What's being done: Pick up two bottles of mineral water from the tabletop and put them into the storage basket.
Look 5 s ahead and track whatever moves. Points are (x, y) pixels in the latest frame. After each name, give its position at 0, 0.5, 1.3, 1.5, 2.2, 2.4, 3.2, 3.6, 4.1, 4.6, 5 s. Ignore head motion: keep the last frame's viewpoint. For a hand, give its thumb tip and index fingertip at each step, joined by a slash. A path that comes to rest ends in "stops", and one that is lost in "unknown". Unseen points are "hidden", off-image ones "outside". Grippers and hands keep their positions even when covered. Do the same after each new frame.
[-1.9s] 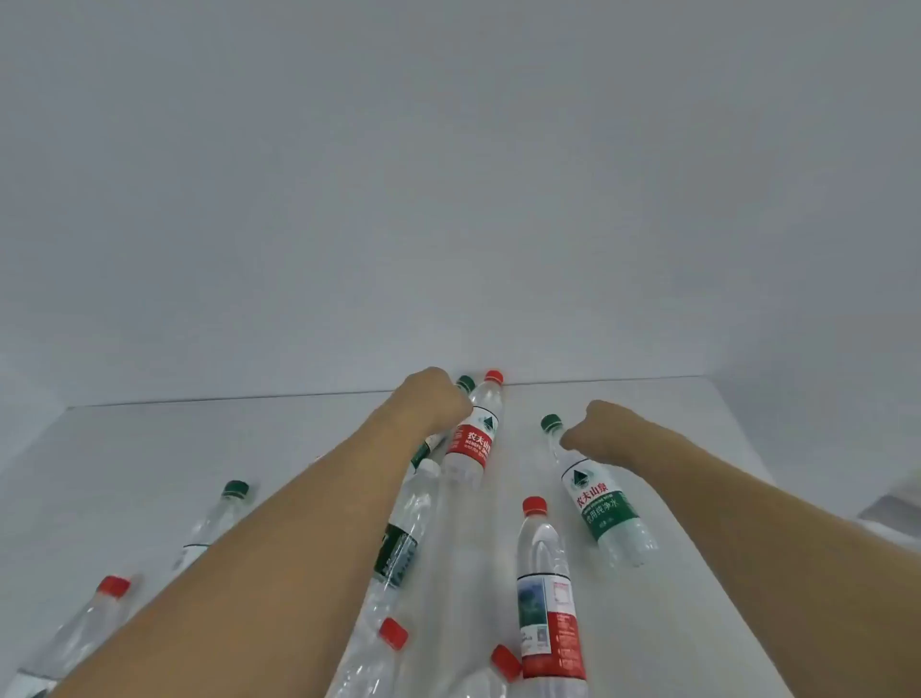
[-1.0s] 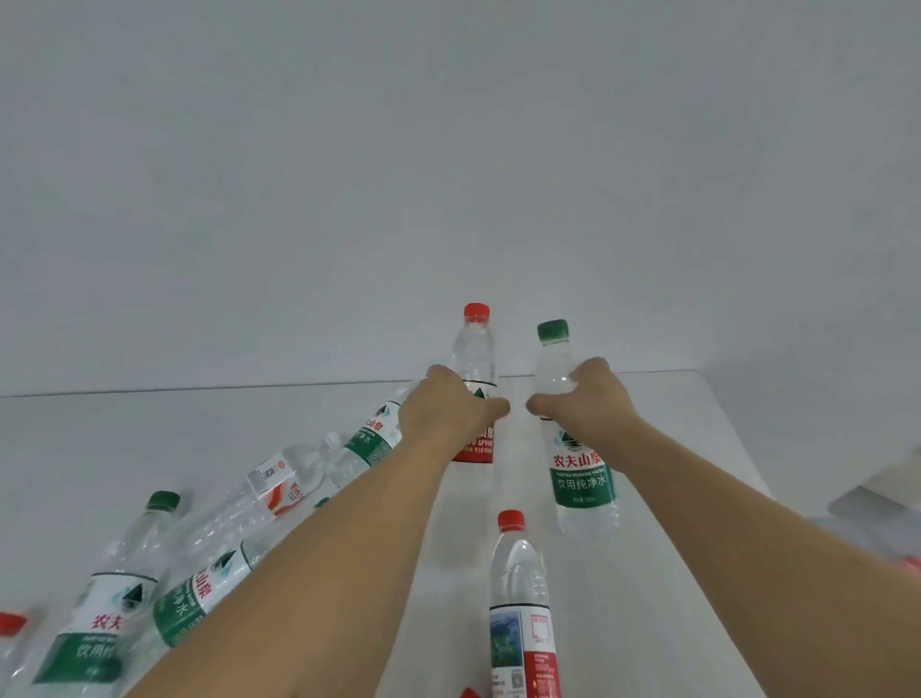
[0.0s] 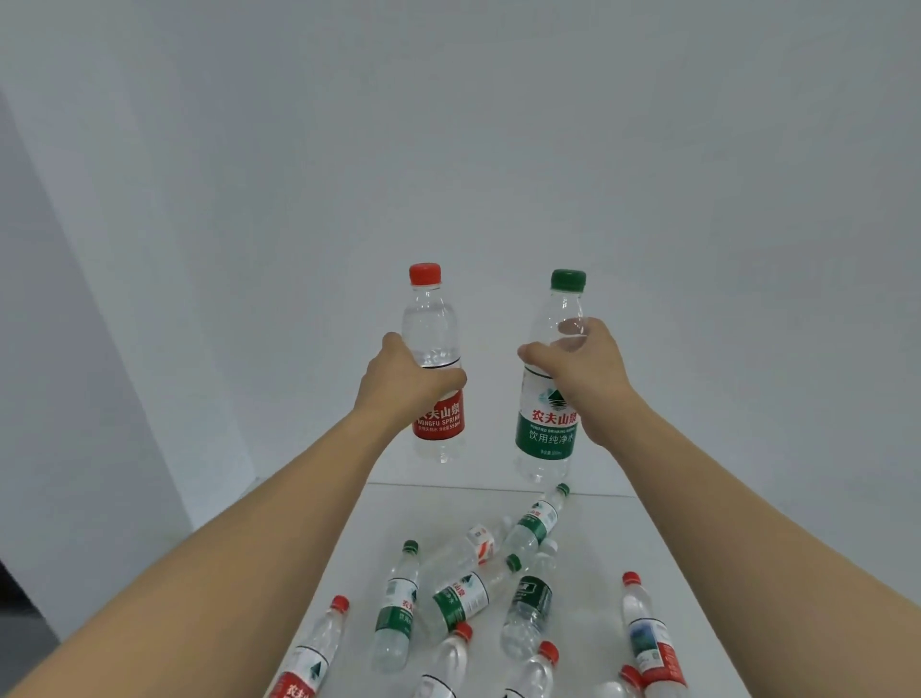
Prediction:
red-capped water bottle: (435, 366) (237, 369) outside outside outside outside outside outside outside outside outside
green-capped water bottle: (553, 380) (315, 384) outside outside outside outside outside outside outside outside outside
left hand: (460, 376)/(430, 355) (249, 384)/(237, 356) outside outside outside outside outside outside outside outside outside
right hand: (522, 344)/(558, 324) (293, 342)/(345, 322) outside outside outside outside outside outside outside outside outside

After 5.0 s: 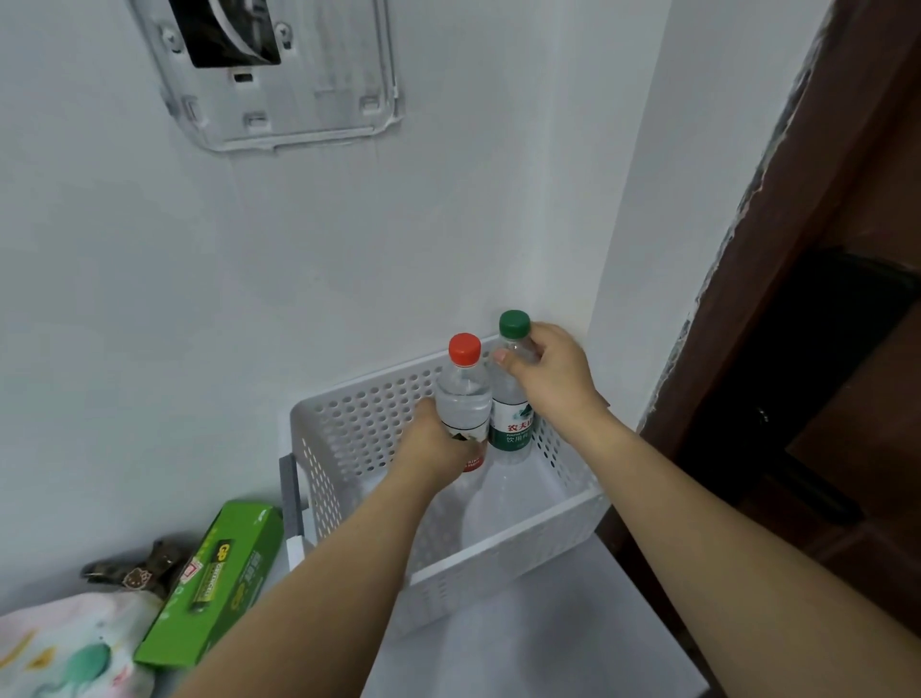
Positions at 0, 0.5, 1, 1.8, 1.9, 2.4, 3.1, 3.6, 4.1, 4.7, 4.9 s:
red-capped water bottle: (465, 412) (466, 410) (463, 385) stops
green-capped water bottle: (512, 391) (529, 427) stops
left hand: (487, 441)/(459, 407) (486, 425)/(465, 403) (572, 403)/(557, 324) unknown
right hand: (495, 346)/(499, 336) (523, 342)/(558, 297) (806, 521)/(919, 410) unknown

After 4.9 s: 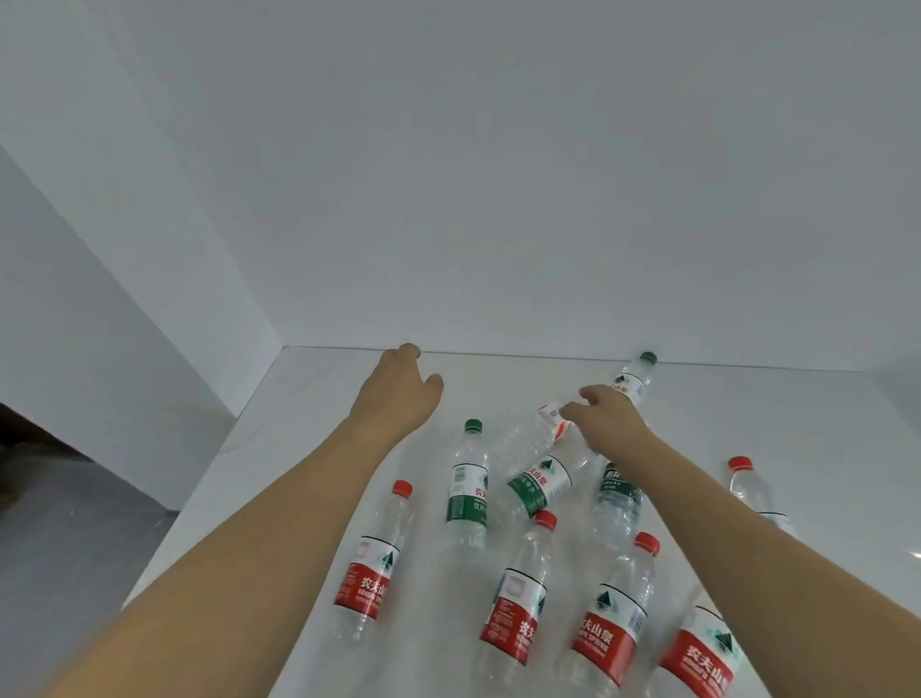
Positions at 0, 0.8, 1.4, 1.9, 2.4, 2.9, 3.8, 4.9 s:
green-capped water bottle: (468, 489) (467, 492) (453, 457) (374, 393) outside outside outside outside
white-capped bottle with orange and white label: (535, 433) (531, 436) (531, 389) (510, 328) (75, 320) outside outside outside
left hand: (435, 371)/(414, 347) (486, 458)/(458, 446) (473, 427)/(445, 409) (402, 340)/(349, 313) outside outside outside outside
right hand: (564, 409)/(579, 389) (528, 407)/(536, 418) (511, 369)/(546, 358) (483, 274)/(515, 251) outside/(102, 166) outside outside outside

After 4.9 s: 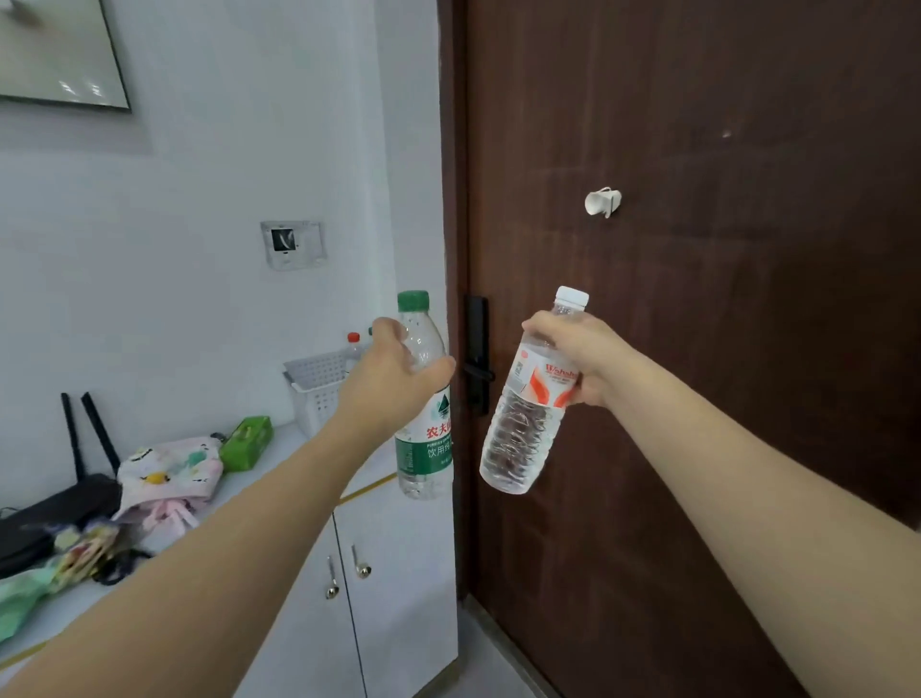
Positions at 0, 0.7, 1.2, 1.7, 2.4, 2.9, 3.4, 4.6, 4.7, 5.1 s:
green-capped water bottle: (423, 399) (315, 292) (282, 303) (302, 353) (304, 374) (301, 363) (301, 363) hidden hidden hidden
white-capped bottle with orange and white label: (534, 394) (377, 294) (325, 313) (326, 355) (326, 367) (323, 351) (323, 351) hidden hidden hidden
left hand: (452, 358)/(407, 335) (328, 276)/(299, 266) (296, 295)/(276, 286) (317, 352)/(305, 338) (321, 373)/(292, 360) (305, 343)/(289, 332) (384, 300)/(373, 284) (827, 443)/(803, 368) outside outside
right hand: (521, 328)/(527, 332) (379, 250)/(382, 255) (321, 280)/(329, 283) (322, 341)/(323, 333) (317, 352)/(318, 342) (331, 331)/(334, 316) (428, 306)/(442, 280) outside outside unknown

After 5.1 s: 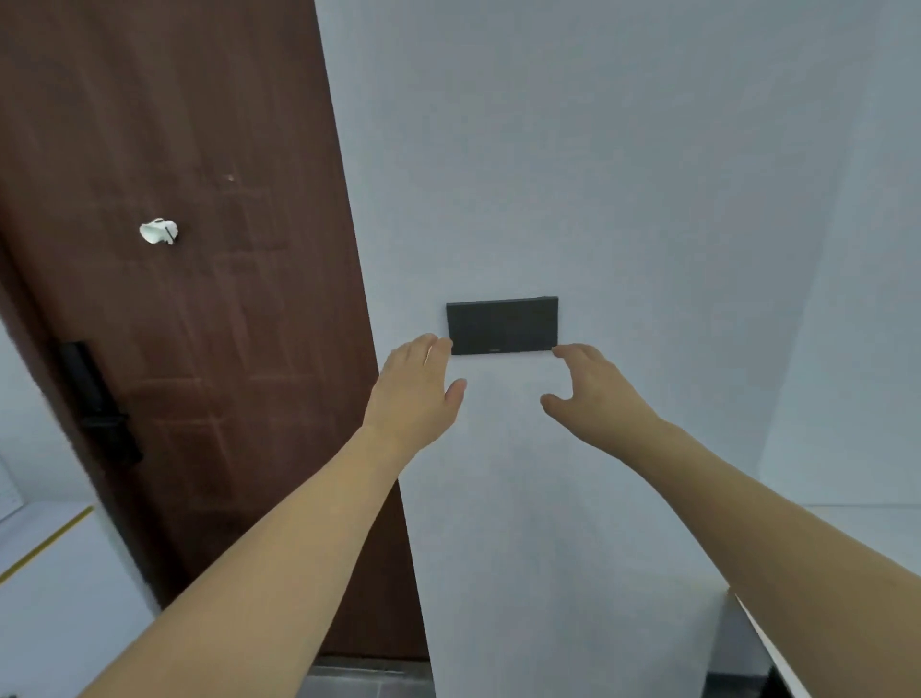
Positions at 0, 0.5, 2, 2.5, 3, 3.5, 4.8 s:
left hand: (459, 375)/(443, 338) (773, 397)/(731, 349) outside outside outside outside outside
right hand: (545, 391)/(556, 342) (894, 419)/(876, 358) outside outside outside outside outside

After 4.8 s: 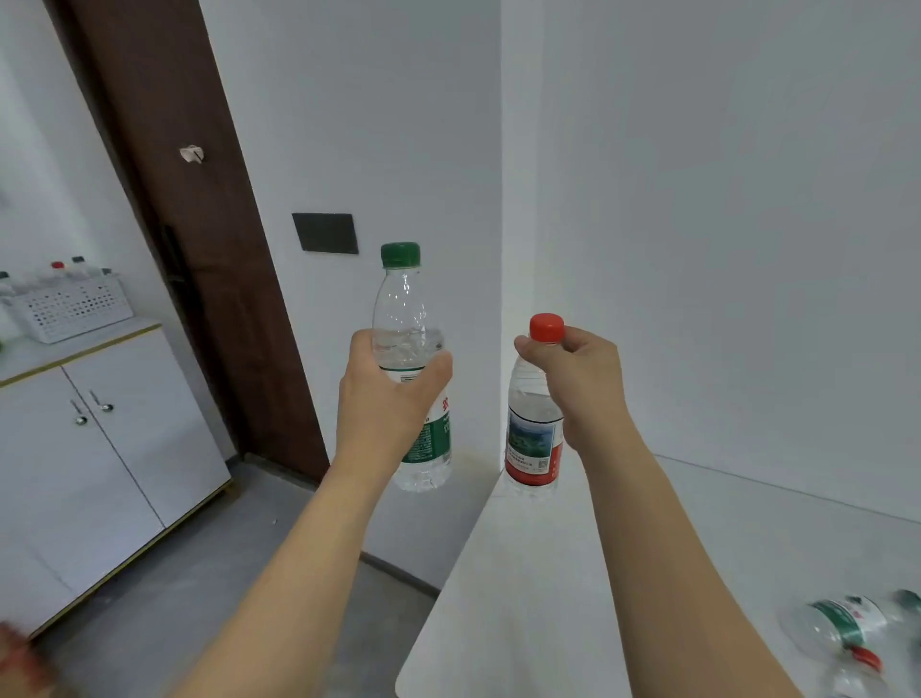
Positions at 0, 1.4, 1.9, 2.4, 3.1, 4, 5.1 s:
green-capped water bottle: (412, 370) (47, 254) (40, 236) (5, 220) (65, 274) (64, 277) (22, 246)
red-capped water bottle with landscape label: (537, 409) (114, 269) (91, 246) (59, 227) (86, 273) stops
left hand: (447, 359)/(410, 339) (84, 252)/(72, 254) (63, 232)/(45, 233) (19, 217)/(4, 216) (85, 284)/(74, 277) (82, 286)/(73, 287) (143, 241)/(142, 226)
right hand: (517, 335)/(525, 341) (120, 241)/(127, 245) (89, 225)/(93, 226) (53, 208)/(58, 208) (79, 264)/(81, 259) (83, 262)/(96, 254) (159, 243)/(172, 227)

